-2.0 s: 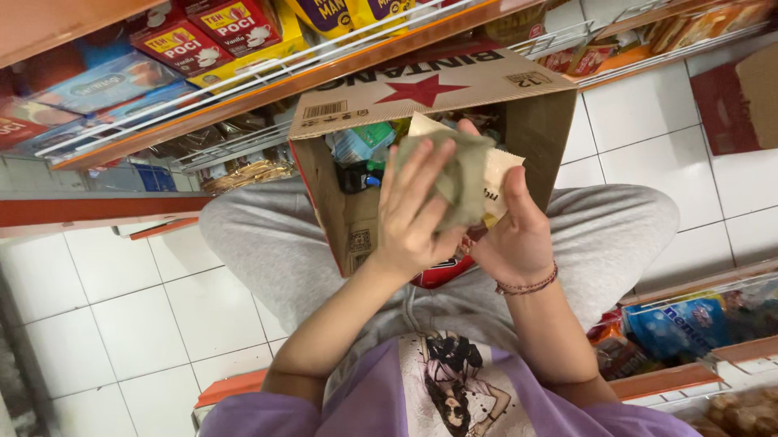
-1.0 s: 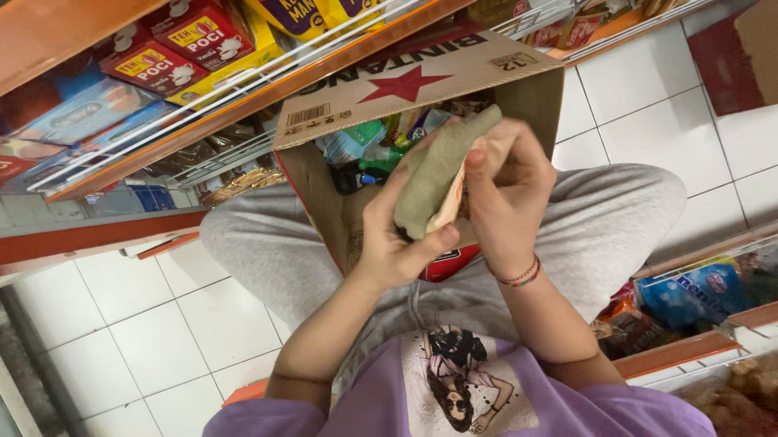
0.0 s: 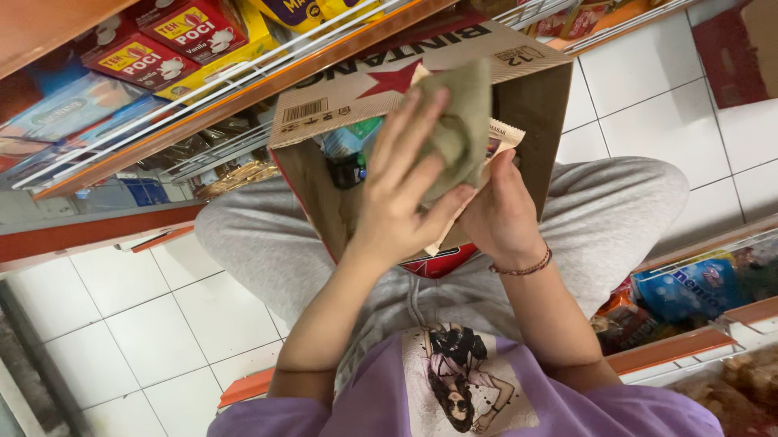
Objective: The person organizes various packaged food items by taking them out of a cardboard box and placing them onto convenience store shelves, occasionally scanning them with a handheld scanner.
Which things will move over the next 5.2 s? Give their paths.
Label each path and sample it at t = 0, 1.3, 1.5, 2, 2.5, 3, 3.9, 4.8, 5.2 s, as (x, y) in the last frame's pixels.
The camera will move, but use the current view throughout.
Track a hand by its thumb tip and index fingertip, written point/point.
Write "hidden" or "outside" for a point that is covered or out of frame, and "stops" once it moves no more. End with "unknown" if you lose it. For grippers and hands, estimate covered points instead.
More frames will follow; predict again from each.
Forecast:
beige Finna Tepung Bumbu packet: (489, 146) (604, 145) (583, 139) (523, 119) (534, 116) (492, 157) (557, 130) (546, 174) (528, 172)
olive green cloth: (452, 127) (388, 187) stops
black and white checkered cloth: hidden (487, 153) (534, 152) (484, 172) (405, 174) (451, 158) (477, 190) (443, 210) (443, 210)
left hand: (446, 175)/(437, 159) (474, 189)/(478, 150) (516, 223)/(522, 174) (493, 234)/(472, 192) (427, 204)/(414, 179) (484, 234)/(470, 162) (485, 246)/(485, 218) (358, 176)/(352, 182) (361, 175)/(346, 182)
right hand: (512, 145)/(460, 120) (642, 163)/(631, 133) (570, 177)/(553, 157) (572, 138)/(516, 118) (624, 119)/(563, 80) (478, 170)/(524, 108) (608, 160)/(572, 123) (568, 173)/(502, 150) (533, 178)/(495, 155)

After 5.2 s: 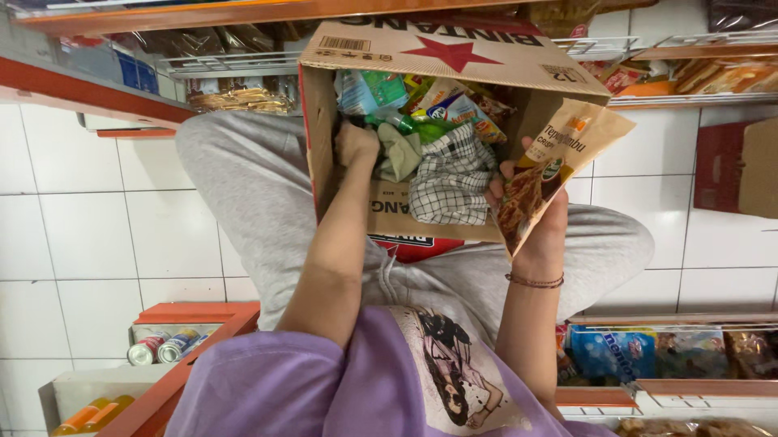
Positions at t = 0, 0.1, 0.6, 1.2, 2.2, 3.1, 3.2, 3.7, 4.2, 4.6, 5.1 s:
beige Finna Tepung Bumbu packet: (553, 168) (547, 169) (529, 170) (504, 174) (596, 124) (562, 141) (540, 132) (367, 70) outside hidden hidden
black handheld barcode scanner: (353, 121) (357, 122) (370, 103) (431, 152) (486, 216) (382, 143) (371, 138) (367, 114) (362, 84) stops
left hand: (373, 127)/(354, 129) (375, 130)/(357, 127) (385, 125)/(364, 100) (401, 169)/(396, 97) (463, 258)/(476, 214) (402, 167)/(363, 128) (410, 169)/(378, 122) (347, 107)/(351, 51) outside unknown
right hand: (557, 174)/(527, 142) (551, 174)/(523, 143) (522, 183)/(512, 144) (522, 183)/(497, 160) (607, 161)/(589, 127) (529, 192)/(555, 146) (510, 190)/(534, 144) (410, 136)/(417, 66) outside outside outside

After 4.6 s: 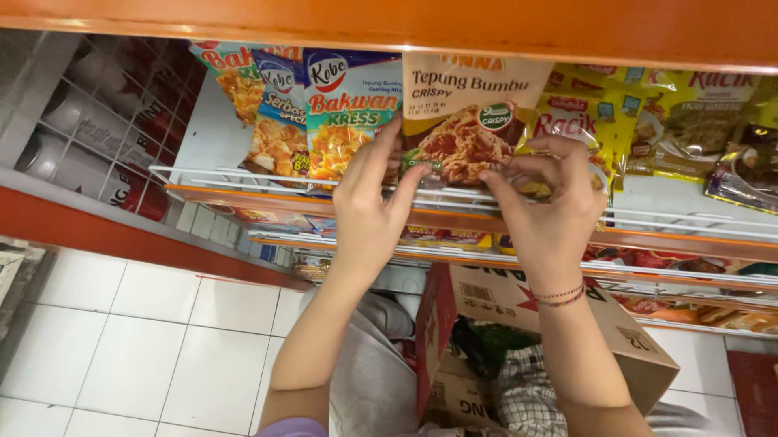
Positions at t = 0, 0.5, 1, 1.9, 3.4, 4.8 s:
beige Finna Tepung Bumbu packet: (468, 119) (459, 118) (462, 165) (462, 165) (462, 165) hidden
beige Finna Tepung Bumbu packet: hidden hidden hidden hidden (545, 315) (451, 113)
left hand: (426, 166)/(398, 123) (424, 171)/(417, 149) (462, 263)/(466, 251) (512, 337)/(507, 329) (494, 378)/(480, 315) (415, 166)/(402, 135)
right hand: (490, 172)/(528, 151) (493, 169)/(498, 151) (523, 222)/(536, 200) (578, 412)/(575, 399) (543, 357)/(545, 324) (484, 171)/(497, 137)

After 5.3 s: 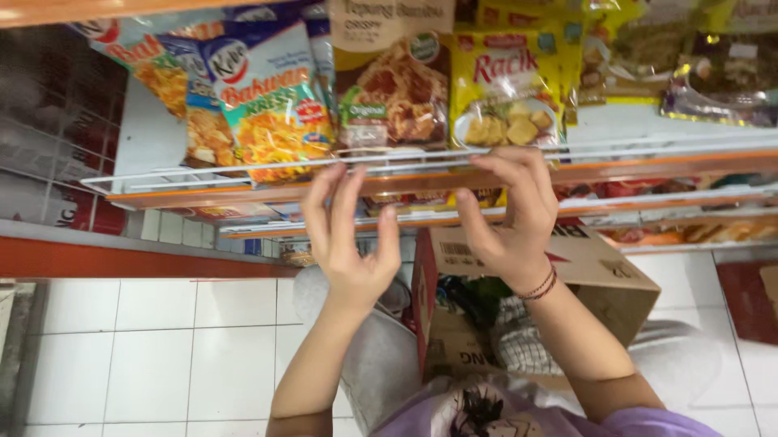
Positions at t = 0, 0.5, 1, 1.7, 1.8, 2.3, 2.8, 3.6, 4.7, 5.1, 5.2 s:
yellow Racik Opor Ayam sachet: hidden hidden hidden (557, 321) (565, 343) (583, 339) (574, 328) (646, 237) (615, 87) stops
left hand: (388, 209)/(365, 176) (525, 348)/(528, 332) (493, 292)/(492, 289) (558, 337)/(562, 334) (575, 353)/(582, 348) (599, 362)/(581, 318) (581, 359)/(581, 340) (589, 266)/(580, 243) (609, 111)/(607, 100) (625, 126)/(587, 135) (624, 130)/(585, 136)
right hand: (467, 187)/(481, 159) (641, 336)/(648, 326) (614, 371)/(612, 362) (578, 367)/(597, 336) (572, 369)/(591, 337) (591, 390)/(587, 374) (584, 393)/(585, 369) (633, 263)/(646, 249) (695, 108)/(690, 106) (691, 108)/(685, 113) (690, 108)/(685, 113)

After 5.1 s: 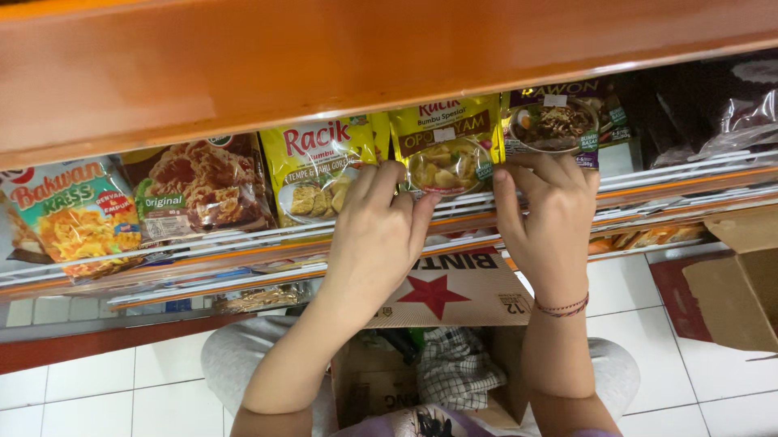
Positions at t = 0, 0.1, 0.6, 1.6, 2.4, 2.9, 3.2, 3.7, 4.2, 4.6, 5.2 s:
yellow Racik Opor Ayam sachet: (446, 146) (445, 144) (429, 133) stops
yellow Racik Rendang sachet: hidden hidden hidden (434, 322) (476, 393) (438, 364) (377, 346) (406, 359) (460, 318) (533, 181) (504, 139)
yellow Racik Tempe & Tahu sachet: hidden hidden hidden hidden (469, 332) (522, 385) (488, 375) (468, 424) (451, 356) stops
left hand: (433, 198)/(406, 204) (434, 200)/(405, 204) (439, 354)/(437, 338) (420, 330)/(420, 327) outside/(446, 398) (414, 409)/(411, 383) (370, 418)/(367, 362) (403, 425)/(387, 369) (400, 383)/(402, 354) (415, 212)/(411, 185) (462, 191)/(460, 152)
right hand: (502, 172)/(502, 175) (502, 171)/(502, 174) (550, 257)/(553, 247) (497, 421)/(493, 416) (481, 419)/(479, 399) (498, 436)/(509, 408) (492, 428)/(499, 405) (469, 410)/(465, 383) (468, 358)/(465, 338) (541, 198)/(547, 188) (559, 154)/(557, 144)

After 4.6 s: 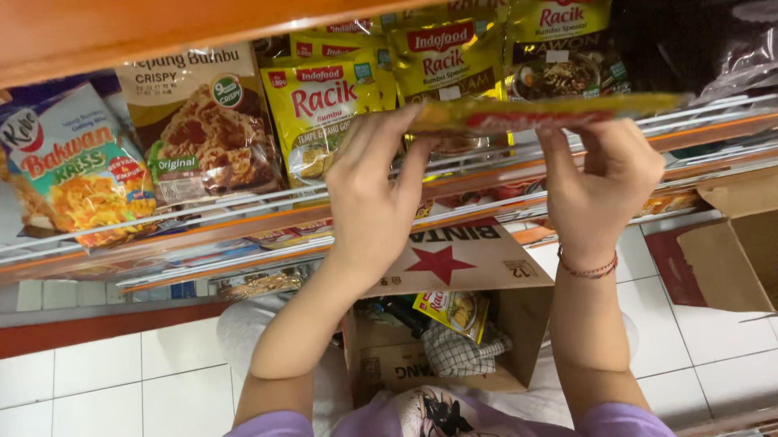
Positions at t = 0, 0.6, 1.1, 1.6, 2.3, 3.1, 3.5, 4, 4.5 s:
yellow Racik Rendang sachet: (535, 118) (504, 85) (489, 90) (485, 84) stops
yellow Racik Tempe & Tahu sachet: (455, 311) (455, 311) (455, 311) (455, 311) (452, 331) (433, 335) (387, 194) (322, 103) (312, 112)
left hand: (424, 141)/(420, 108) (467, 127)/(463, 89) (473, 128)/(456, 107) (492, 301)/(489, 279) (432, 339)/(441, 324) (400, 387)/(400, 370) (270, 242)/(263, 222) (257, 156)/(249, 143) (287, 166)/(269, 144)
right hand: (546, 124)/(551, 111) (561, 86)/(558, 75) (555, 90)/(548, 93) (586, 175)/(580, 167) (523, 377)/(514, 371) (460, 361)/(454, 342) (407, 205)/(420, 195) (364, 124)/(377, 108) (369, 127)/(369, 126)

